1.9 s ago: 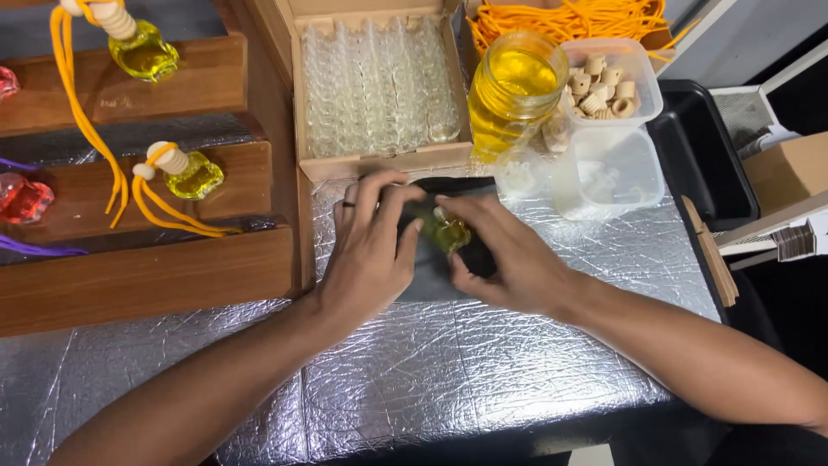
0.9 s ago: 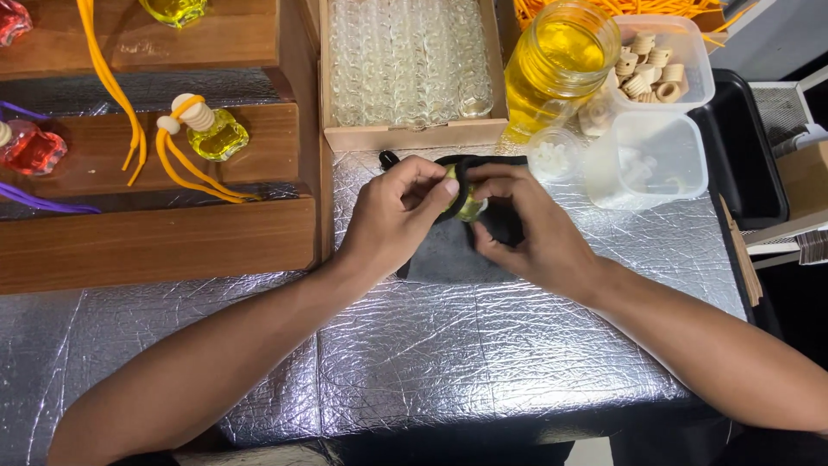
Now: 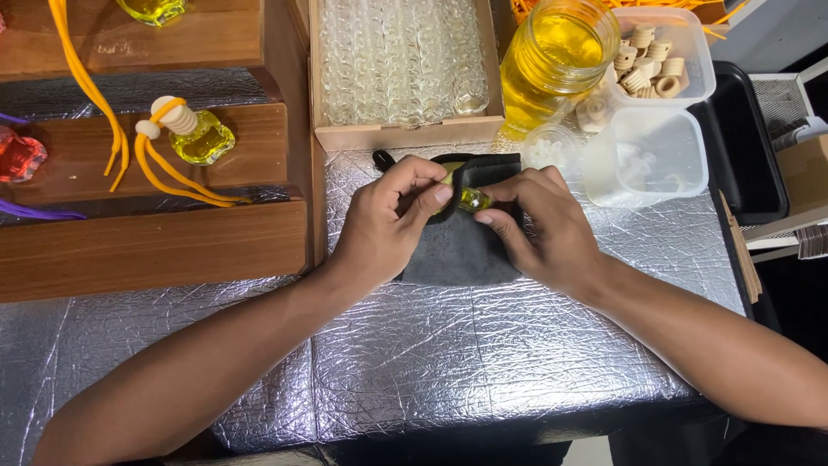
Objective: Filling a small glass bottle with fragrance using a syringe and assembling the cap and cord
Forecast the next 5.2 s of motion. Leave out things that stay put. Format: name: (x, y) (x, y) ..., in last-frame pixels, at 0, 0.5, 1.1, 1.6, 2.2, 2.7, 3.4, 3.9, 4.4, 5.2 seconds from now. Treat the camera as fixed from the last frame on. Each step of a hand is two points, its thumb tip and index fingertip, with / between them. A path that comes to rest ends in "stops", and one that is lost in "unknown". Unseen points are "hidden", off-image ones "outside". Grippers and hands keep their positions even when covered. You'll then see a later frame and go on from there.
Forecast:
left hand: (445, 188)/(449, 188) (450, 188)/(450, 183) (450, 209)/(467, 222) (458, 208)/(469, 197) (457, 216)/(455, 187) (460, 229)/(464, 198) (450, 214)/(467, 200) (464, 225)/(470, 186) (466, 220)/(469, 194) (430, 195)/(439, 176)
right hand: (478, 211)/(480, 197) (482, 205)/(486, 179) (488, 208)/(487, 189) (489, 203)/(492, 184) (466, 226)/(467, 202) (487, 206)/(484, 200) (477, 202)/(463, 193) (487, 199)/(490, 199) (489, 200)/(485, 198) (508, 188)/(505, 180)

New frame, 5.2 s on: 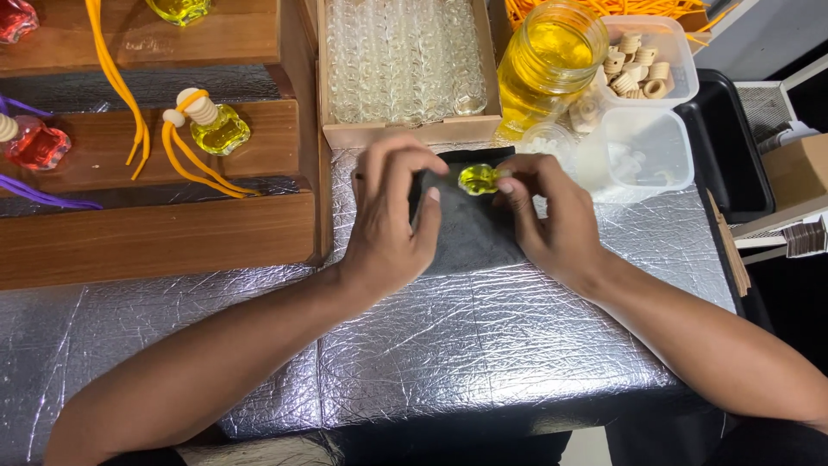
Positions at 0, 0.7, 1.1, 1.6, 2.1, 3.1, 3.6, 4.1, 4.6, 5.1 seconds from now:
small glass bottle of yellow fragrance: (479, 180) (491, 176) (462, 180) (458, 182) (456, 185) (446, 162) stops
grey and green cleaning cloth: (466, 220) (453, 265) (303, 349) (71, 364) stops
left hand: (432, 184)/(441, 166) (462, 333)/(500, 291) (334, 416)/(353, 368) (98, 381)/(112, 361) (398, 363)/(400, 289) (458, 224)/(426, 156) (457, 229)/(428, 156) (458, 230)/(428, 156) (454, 254)/(442, 245) (462, 282)/(471, 280)
right hand: (506, 179)/(503, 172) (507, 174)/(510, 168) (471, 197)/(468, 161) (469, 193)/(484, 181) (472, 204)/(476, 197) (472, 203)/(455, 175) (471, 202)/(455, 173) (468, 201)/(456, 173) (471, 216)/(473, 213) (568, 147)/(565, 140)

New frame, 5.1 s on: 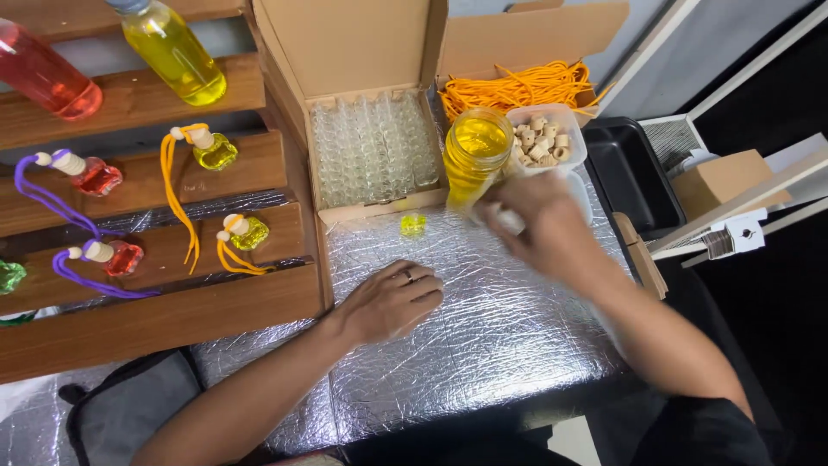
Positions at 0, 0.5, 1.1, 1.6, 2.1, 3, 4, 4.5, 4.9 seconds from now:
wooden bottle cap: hidden hidden (481, 209) (436, 266) (427, 262) (421, 259) (418, 258) (420, 262) (423, 266)
left hand: (431, 306)/(438, 304) (428, 314)/(450, 316) (437, 279)/(445, 271) (429, 274)/(432, 255) (418, 263)/(428, 251) (418, 265)/(428, 253) (417, 261)/(427, 244) (414, 266)/(431, 251) (418, 268)/(435, 255)
right hand: (478, 212)/(478, 207) (526, 135)/(523, 125) (487, 210)/(483, 200) (444, 279)/(441, 269) (501, 204)/(501, 203) (514, 100)/(519, 102) (427, 277)/(422, 273) (450, 266)/(453, 276) (444, 272)/(449, 286)

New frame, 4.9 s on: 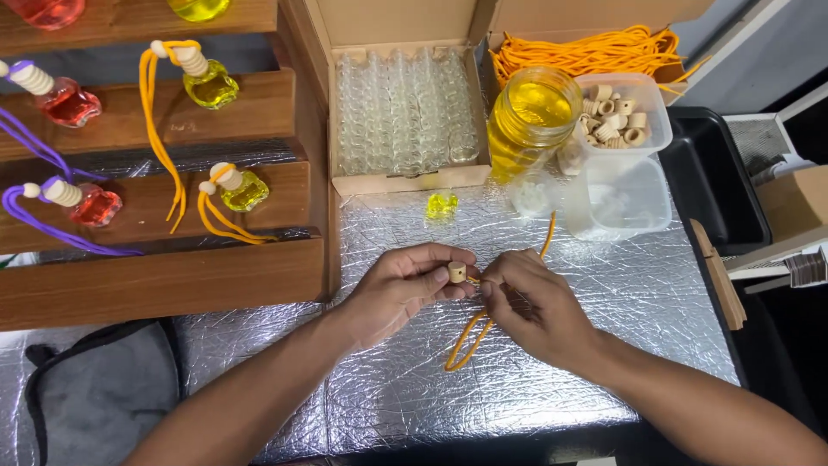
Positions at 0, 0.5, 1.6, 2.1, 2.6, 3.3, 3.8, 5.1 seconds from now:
wooden bottle cap: (457, 272) (462, 269) (461, 265) (457, 260) (466, 272) (464, 274) (475, 265) (473, 277)
orange cord: (476, 330) (472, 327) (465, 318) (467, 313) (478, 314) (484, 306) (485, 298) (467, 289)
left hand: (450, 274)/(473, 258) (457, 273)/(468, 252) (456, 276)/(452, 261) (447, 263)/(448, 256) (450, 271)/(447, 267) (440, 263)/(438, 255) (451, 272)/(462, 256) (446, 281)/(476, 247)
right hand: (484, 282)/(489, 302) (475, 276)/(481, 288) (474, 268)/(467, 255) (476, 266)/(470, 249) (468, 281)/(460, 255) (466, 286)/(457, 262) (474, 274)/(472, 254) (467, 287)/(468, 262)

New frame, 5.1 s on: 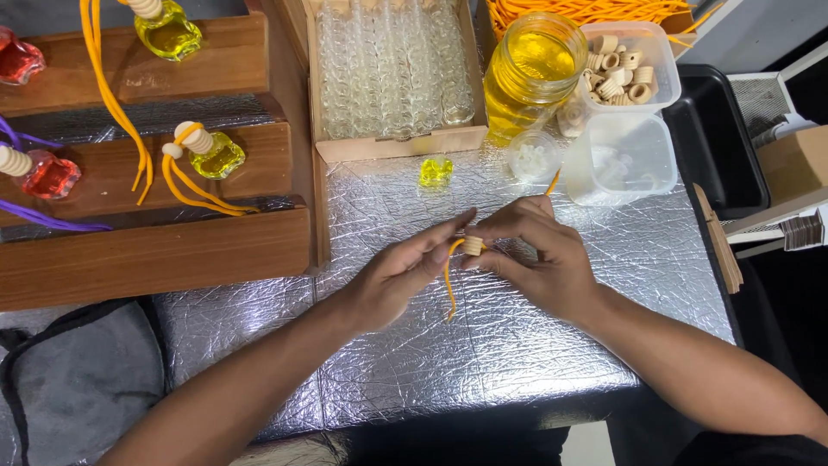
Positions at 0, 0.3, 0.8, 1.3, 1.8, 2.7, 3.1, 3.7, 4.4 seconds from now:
wooden bottle cap: (472, 246) (474, 240) (489, 227) (493, 196) (485, 206) (467, 229) (471, 224) (481, 214) (469, 240)
orange cord: (466, 259) (477, 268) (477, 269) (483, 281) (467, 284) (463, 298) (460, 294) (455, 286) (449, 289)
left hand: (443, 250)/(474, 214) (452, 256)/(488, 231) (470, 272)/(481, 299) (464, 328)/(472, 353) (441, 290)/(395, 335) (446, 232)/(454, 221) (443, 240)/(455, 221) (445, 248)/(462, 212) (438, 232)/(464, 193)
right hand: (466, 256)/(467, 229) (470, 251)/(471, 221) (487, 232)/(483, 210) (494, 205)/(495, 184) (485, 211)/(488, 187) (463, 241)/(462, 217) (471, 235)/(471, 212) (481, 223)/(481, 200) (465, 251)/(465, 224)

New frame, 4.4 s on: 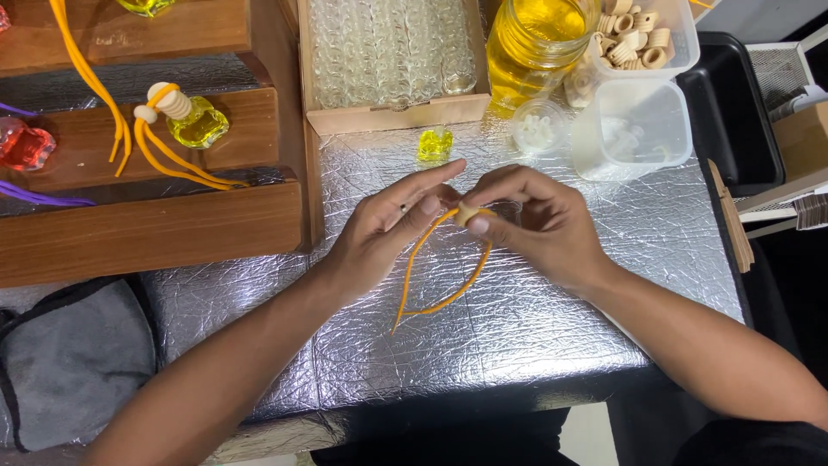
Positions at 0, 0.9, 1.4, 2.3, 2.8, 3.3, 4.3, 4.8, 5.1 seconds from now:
wooden bottle cap: (467, 214) (469, 208) (471, 196) (495, 160) (486, 168) (497, 161) (465, 198) (469, 196) (472, 193)
orange cord: (446, 265) (446, 270) (462, 267) (478, 270) (477, 277) (482, 273) (478, 281) (474, 281) (468, 277)
left hand: (434, 204)/(463, 163) (454, 228)/(474, 220) (471, 273)/(485, 284) (481, 337)/(477, 331) (474, 352)/(469, 350) (473, 354)/(465, 357) (450, 221)/(448, 195) (445, 217)/(456, 192) (446, 222)/(458, 190)
right hand: (463, 225)/(463, 196) (472, 221)/(475, 196) (477, 202)/(478, 181) (500, 165)/(505, 147) (492, 171)/(492, 150) (505, 162)/(505, 143) (469, 208)/(469, 186) (472, 205)/(474, 181) (476, 199)/(477, 177)

